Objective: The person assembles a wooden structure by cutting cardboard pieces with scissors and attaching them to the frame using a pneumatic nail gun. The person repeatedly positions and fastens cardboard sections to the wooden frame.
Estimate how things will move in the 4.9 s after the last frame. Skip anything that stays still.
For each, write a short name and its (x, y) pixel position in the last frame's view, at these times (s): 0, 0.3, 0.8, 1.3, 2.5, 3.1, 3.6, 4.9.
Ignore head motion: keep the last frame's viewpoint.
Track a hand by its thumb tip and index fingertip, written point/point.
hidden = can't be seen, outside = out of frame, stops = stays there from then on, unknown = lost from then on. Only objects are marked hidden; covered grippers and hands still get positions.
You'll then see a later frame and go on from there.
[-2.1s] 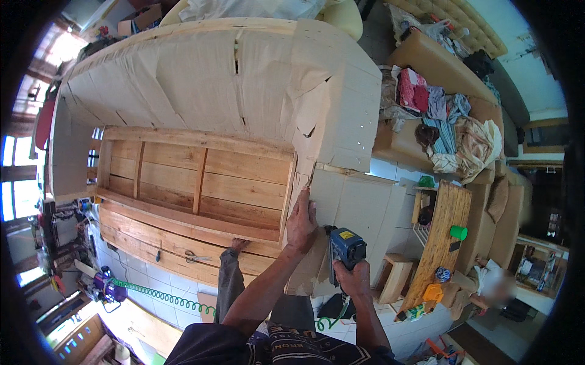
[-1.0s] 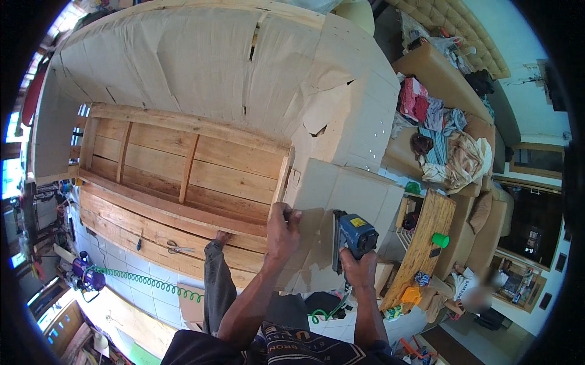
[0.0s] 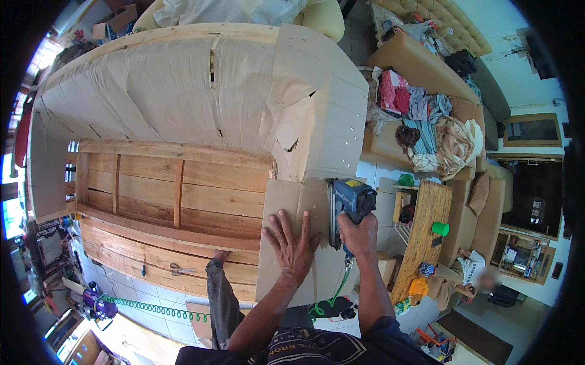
blue pneumatic nail gun: (351, 203) (348, 198) (364, 202) (363, 206) (295, 315) (318, 300) (363, 317) (32, 270)
brown cardboard sheet: (309, 235) (313, 237) (317, 235) (314, 241) (319, 235) (322, 235) (310, 254) hidden
left hand: (317, 238)/(306, 213) (318, 238)/(308, 212) (315, 238)/(305, 212) (310, 247)/(286, 218) (305, 252)/(273, 228) (304, 253)/(275, 228) (299, 296)/(280, 270) (45, 309)/(56, 306)
right hand: (340, 216)/(343, 216) (338, 211)/(340, 210) (354, 210)/(354, 211) (352, 218)/(353, 223) (287, 326)/(295, 317) (310, 313)/(317, 306) (348, 335)/(346, 317) (29, 248)/(28, 252)

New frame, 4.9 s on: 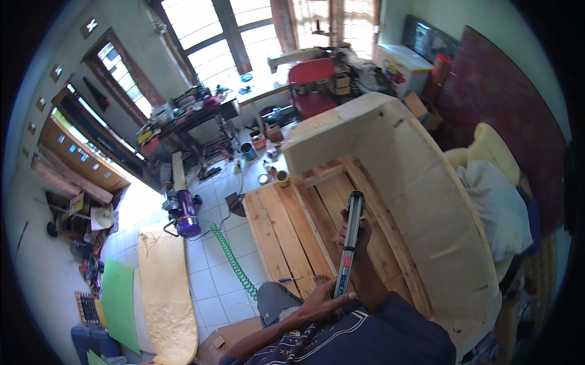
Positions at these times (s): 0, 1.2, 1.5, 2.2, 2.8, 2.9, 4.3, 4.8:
blue pneumatic nail gun: (350, 239) (241, 176) (269, 191) (245, 147) (249, 150) (250, 152) (318, 302) (345, 297)
strip of metal nails: hidden (248, 98) (252, 99) (228, 115) (236, 126) (238, 128) (328, 313) hidden
left hand: (353, 294)/(345, 295) (251, 182)/(256, 185) (278, 195)/(281, 197) (254, 153)/(255, 162) (250, 162)/(251, 170) (251, 165)/(252, 173) (280, 299)/(280, 291) (304, 298)/(298, 294)
right hand: (362, 223)/(345, 212) (247, 110)/(253, 110) (252, 103)/(259, 100) (238, 122)/(238, 119) (245, 133)/(248, 130) (247, 136)/(250, 133) (320, 307)/(322, 312) (339, 314)/(339, 314)

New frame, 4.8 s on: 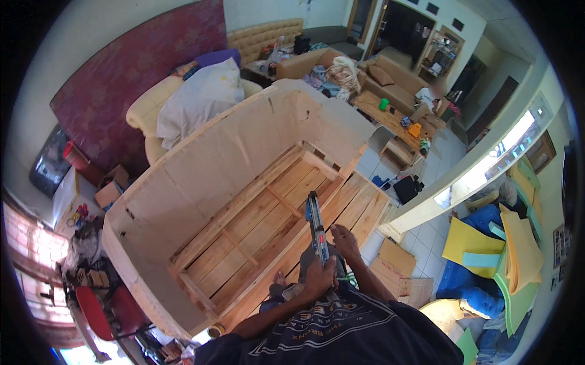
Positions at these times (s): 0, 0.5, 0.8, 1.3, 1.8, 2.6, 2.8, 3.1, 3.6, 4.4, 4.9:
blue pneumatic nail gun: (316, 226) (339, 186) (377, 178) (355, 162) (352, 165) (349, 161) (353, 157) (351, 153) (347, 152) (328, 136) (322, 129)
left hand: (334, 258)/(332, 266) (284, 182)/(293, 186) (307, 168)/(309, 173) (329, 137)/(331, 131) (351, 135)/(352, 125) (351, 134)/(352, 126) (347, 130)/(350, 125) (337, 124)/(342, 118) (331, 117)/(335, 111) (325, 112)/(328, 106) (325, 105)/(327, 105)
right hand: (331, 224)/(329, 225) (351, 186)/(336, 184) (383, 181)/(372, 173) (351, 165)/(356, 162) (346, 171)/(357, 161) (345, 167)/(355, 157) (347, 163)/(358, 154) (345, 160)/(355, 150) (340, 158)/(351, 149) (323, 143)/(331, 135) (319, 135)/(325, 129)

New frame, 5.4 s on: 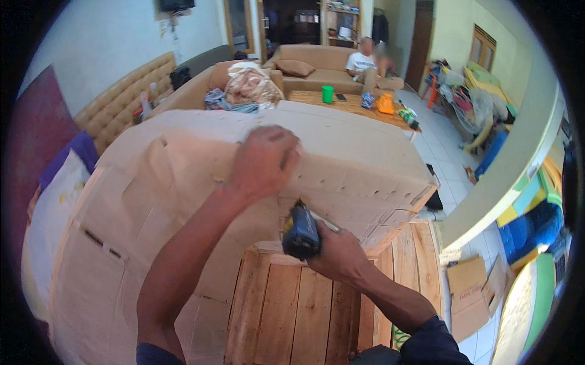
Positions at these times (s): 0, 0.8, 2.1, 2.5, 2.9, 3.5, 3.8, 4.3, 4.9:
blue pneumatic nail gun: (303, 232) (469, 244) (488, 141) (540, 183) (539, 252) (425, 344) (414, 303) stops
metal scissors: (410, 361) (410, 361) (410, 361) (410, 361) (410, 361) (410, 361) (403, 364) outside (422, 360)
left hand: (303, 153)/(300, 140) (383, 172)/(367, 146) (373, 162)/(361, 158) (368, 166)/(364, 157) (386, 194)/(373, 197) (386, 155)/(381, 146) (370, 135)/(365, 127) (384, 144)/(376, 138) (385, 150)/(379, 144)
right hand: (310, 253)/(317, 224) (441, 316)/(439, 305) (481, 226)/(474, 226) (489, 275)/(491, 272) (456, 341)/(461, 335) outside/(405, 356) (386, 318)/(391, 317) outside (420, 356)/(421, 354)

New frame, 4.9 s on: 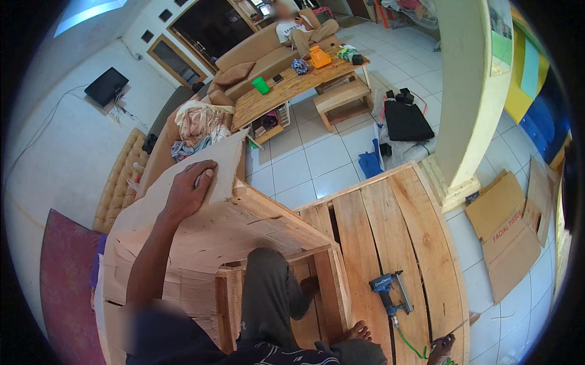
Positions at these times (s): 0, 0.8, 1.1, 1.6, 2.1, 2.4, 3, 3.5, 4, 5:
brown cardboard sheet: (197, 187) (197, 187) (197, 187) (197, 187) (196, 186) (188, 170) (184, 164) (196, 183) (202, 193) (192, 194)
metal scissors: (450, 336) (313, 249) (271, 223) (255, 223) (241, 208) (245, 218) (240, 210) (249, 223) (240, 194) (234, 196)
left hand: (209, 173)/(212, 164) (187, 206)/(194, 189) (190, 213)/(197, 197) (186, 223)/(193, 209) (243, 173)/(247, 171) (241, 159)/(235, 157) (238, 154)/(225, 151) (249, 178)/(255, 177) (251, 195)/(256, 197) (254, 169)/(260, 170)
right hand: (441, 335)/(446, 331) (296, 286)/(334, 262) (251, 252)/(293, 233) (246, 246)/(280, 232) (220, 218)/(271, 225) (224, 233)/(272, 225) (222, 222)/(264, 220) (229, 236)/(283, 236) (223, 210)/(264, 210) (221, 205)/(258, 197)

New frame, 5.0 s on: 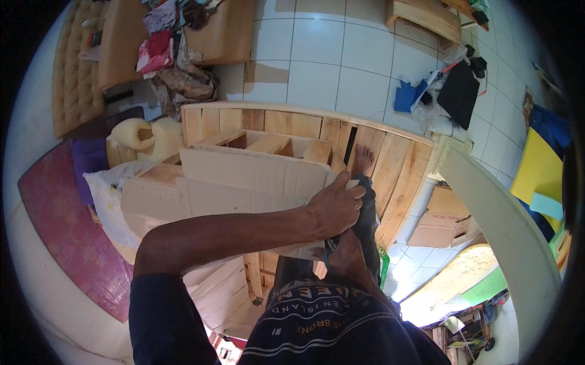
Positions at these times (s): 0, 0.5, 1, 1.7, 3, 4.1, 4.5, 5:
brown cardboard sheet: (256, 193) (252, 195) (250, 195) (248, 201) (229, 205) (237, 205) (222, 205) (230, 201)
metal scissors: (327, 246) (323, 229) (308, 214) (324, 222) (299, 204) (267, 202) (270, 204) (258, 197)
left hand: (344, 215)/(346, 209) (345, 195)/(346, 189) (353, 193)/(351, 188) (307, 169)/(301, 167) (316, 182)/(310, 177) (280, 157)/(277, 156) (249, 145)/(243, 138) (245, 148)/(244, 147)
right hand: (314, 247)/(337, 229) (328, 240)/(332, 226) (336, 229)/(330, 213) (318, 238)/(335, 217) (323, 219)/(319, 197) (286, 216)/(286, 200) (267, 220)/(280, 198) (255, 218)/(263, 189)

